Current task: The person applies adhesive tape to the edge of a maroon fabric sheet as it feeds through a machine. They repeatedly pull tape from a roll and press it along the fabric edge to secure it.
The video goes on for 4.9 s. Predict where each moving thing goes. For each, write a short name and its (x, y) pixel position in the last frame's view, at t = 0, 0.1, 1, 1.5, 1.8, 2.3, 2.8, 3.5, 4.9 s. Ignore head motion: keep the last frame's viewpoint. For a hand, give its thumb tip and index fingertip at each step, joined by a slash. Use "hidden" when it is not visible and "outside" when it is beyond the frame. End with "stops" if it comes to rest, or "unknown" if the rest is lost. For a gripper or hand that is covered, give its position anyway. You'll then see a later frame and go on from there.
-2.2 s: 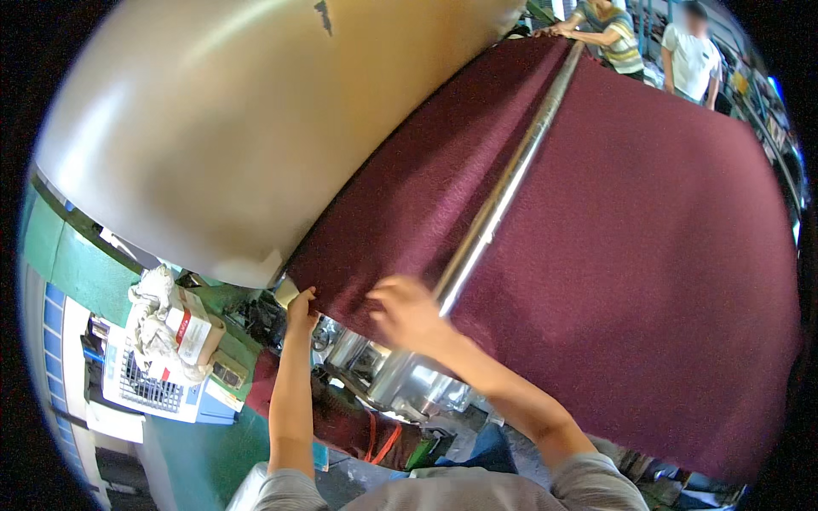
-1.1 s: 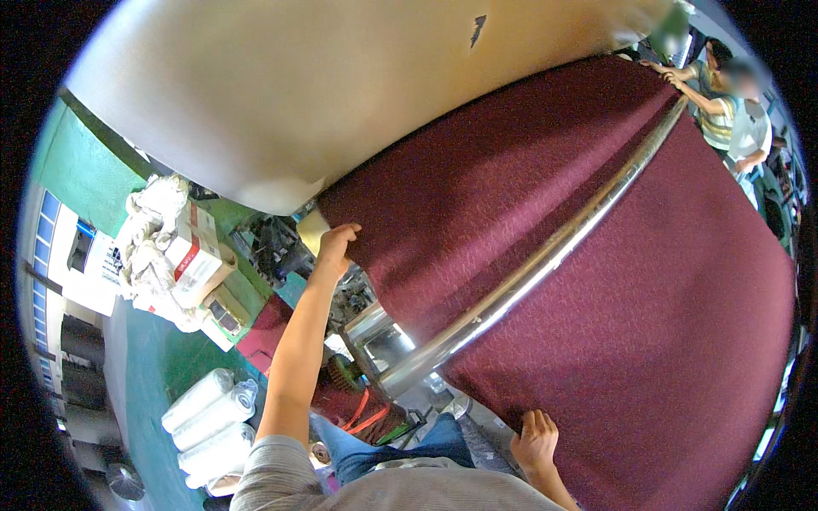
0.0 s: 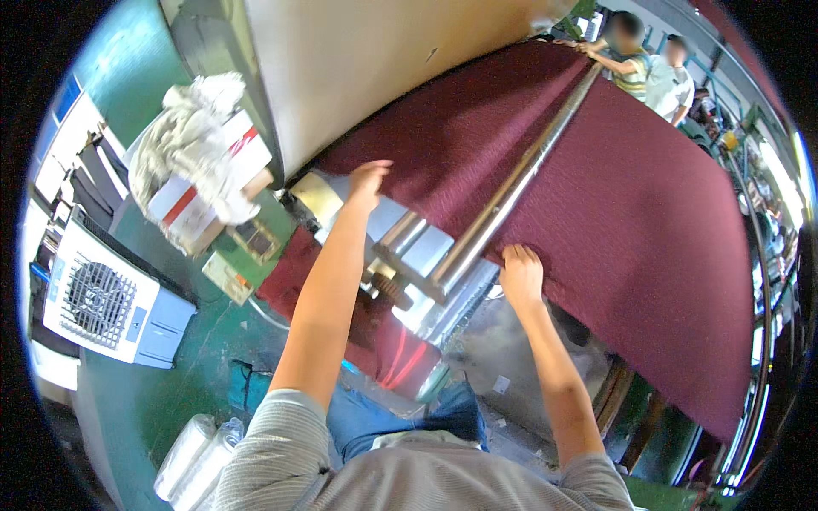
maroon fabric sheet: (575, 179) (582, 195) (581, 203) (572, 198) (571, 199) (573, 187) (567, 189) (566, 191) (576, 193)
left hand: (381, 169)/(388, 164) (405, 172)/(411, 171) (394, 167)/(393, 167) (361, 172)/(364, 164) (376, 184)/(385, 182) (377, 182)/(388, 182) (381, 184)/(390, 182) (368, 185)/(376, 179) (368, 178)/(370, 174)
right hand: (511, 262)/(510, 260) (514, 258)/(513, 253) (412, 194)/(400, 189) (398, 202)/(398, 195) (425, 198)/(425, 187) (428, 201)/(431, 192) (432, 203)/(436, 193) (428, 199)/(437, 187) (415, 209)/(416, 199)

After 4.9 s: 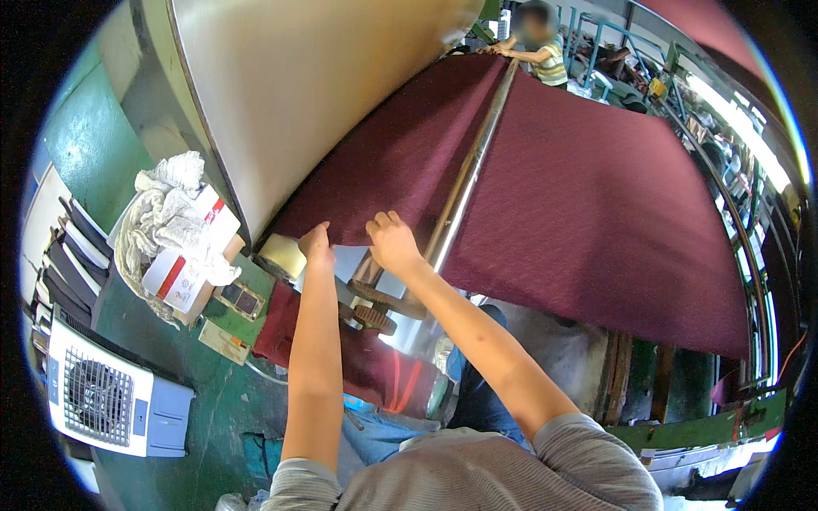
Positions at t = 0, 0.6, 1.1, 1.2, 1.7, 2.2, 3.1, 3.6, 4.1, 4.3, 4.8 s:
right hand: (375, 242)/(374, 232) (373, 240)/(370, 231) (385, 232)/(386, 224) (377, 239)/(377, 230) (386, 230)/(387, 222) (386, 233)/(391, 221) (377, 240)/(376, 235) (384, 235)/(378, 225) (388, 231)/(387, 217) (377, 233)/(374, 230) (397, 228)/(395, 218)

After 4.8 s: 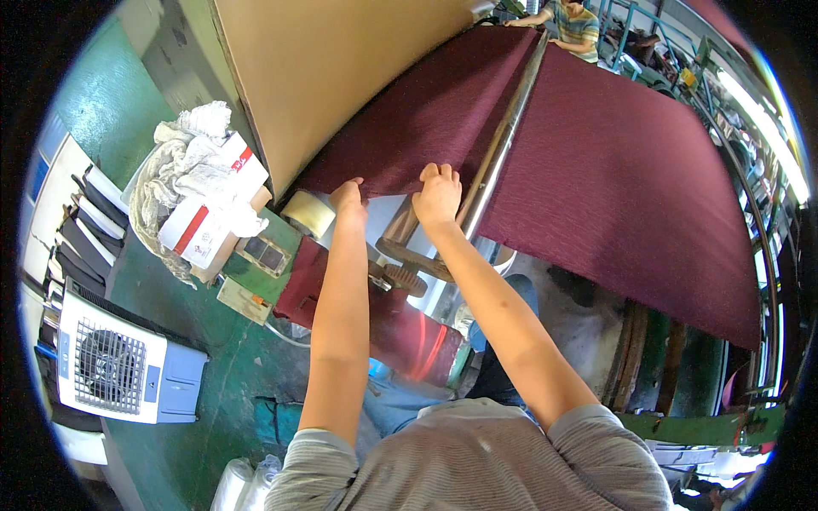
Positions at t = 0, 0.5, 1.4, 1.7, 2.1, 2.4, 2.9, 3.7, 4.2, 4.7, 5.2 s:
maroon fabric sheet: (543, 153) (551, 154) (570, 154) (567, 155) (567, 151) (566, 147) (571, 146) (575, 153) (573, 153) (562, 146) (560, 152)
left hand: (357, 183)/(360, 178) (363, 186)/(367, 181) (343, 180)/(344, 177) (353, 189)/(358, 178) (369, 180)/(374, 177) (344, 178)/(346, 175) (365, 180)/(367, 175) (346, 180)/(347, 181) (366, 181)/(369, 180) (369, 189)/(378, 184) (381, 188)/(389, 181)
right hand: (427, 189)/(426, 179) (406, 198)/(409, 188) (398, 197)/(398, 188) (409, 193)/(412, 181) (398, 196)/(398, 189) (416, 184)/(420, 176) (403, 195)/(405, 181) (413, 192)/(411, 182) (400, 198)/(402, 187) (401, 202)/(400, 196) (399, 202)/(401, 200)

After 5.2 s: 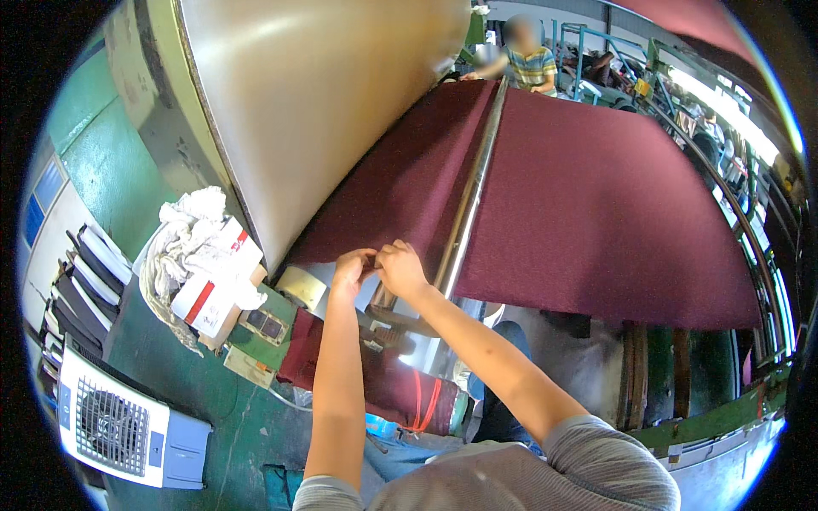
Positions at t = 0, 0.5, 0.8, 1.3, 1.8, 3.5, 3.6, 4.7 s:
maroon fabric sheet: (524, 198) (512, 193) (514, 202) (495, 206) (480, 200) (505, 196) stops
left hand: (365, 257)/(372, 250) (333, 259)/(335, 252) (348, 257)/(353, 250) (359, 253)/(367, 249) (332, 247)/(339, 247) (346, 257)/(350, 250) (346, 258)/(349, 250) (344, 258)/(342, 246)
right hand: (383, 269)/(384, 267) (376, 268)/(377, 266) (394, 255)/(395, 247) (373, 269)/(373, 266) (387, 256)/(386, 252) (392, 265)/(392, 258) (390, 267)/(389, 262) (400, 258)/(397, 250)

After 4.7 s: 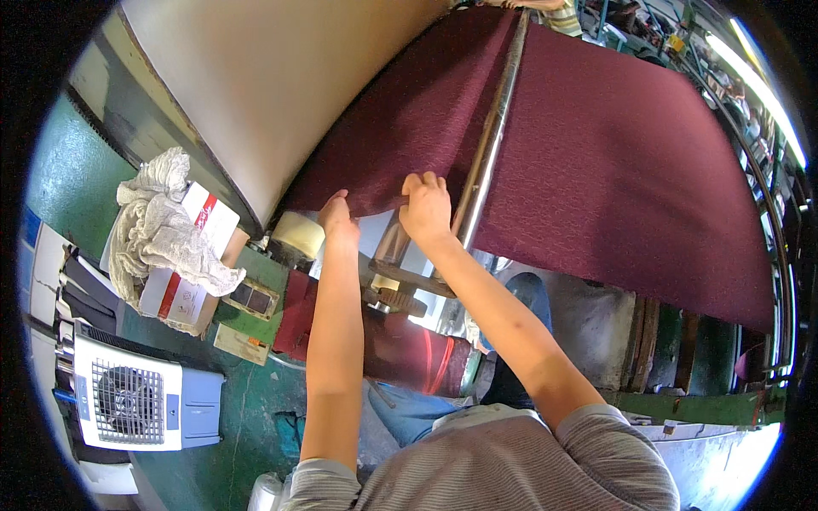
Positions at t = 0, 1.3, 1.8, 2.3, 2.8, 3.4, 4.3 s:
maroon fabric sheet: (537, 141) (537, 143) (535, 143) (551, 139) (568, 154) (573, 158) (566, 154)
left hand: (345, 201)/(342, 188) (348, 199)/(359, 195) (342, 199)/(348, 197) (334, 192)/(337, 187) (357, 194)/(365, 187) (359, 191)/(367, 184) (342, 189)/(345, 183)
right hand: (409, 202)/(406, 193) (394, 212)/(390, 205) (396, 208)/(396, 199) (401, 203)/(404, 187) (379, 213)/(380, 201) (384, 215)/(380, 202) (407, 200)/(412, 184)

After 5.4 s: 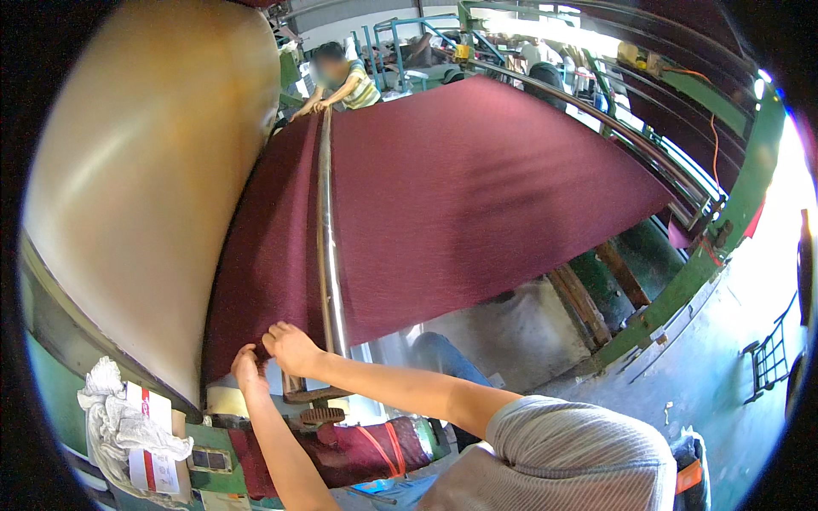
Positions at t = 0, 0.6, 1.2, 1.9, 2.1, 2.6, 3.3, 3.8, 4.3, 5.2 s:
left hand: (252, 353)/(253, 344) (250, 349)/(251, 343) (251, 350)/(252, 341) (258, 350)/(259, 340) (241, 354)/(237, 347) (260, 346)/(265, 338) (257, 351)/(259, 339) (237, 361)/(236, 351) (234, 353)/(232, 346) (254, 348)/(260, 340)
right hand: (278, 352)/(272, 342) (281, 353)/(278, 341) (282, 353)/(274, 346) (283, 351)/(278, 349) (290, 335)/(284, 329) (276, 357)/(274, 353) (280, 354)/(273, 347) (282, 348)/(275, 341) (286, 342)/(282, 330) (279, 351)/(275, 342)

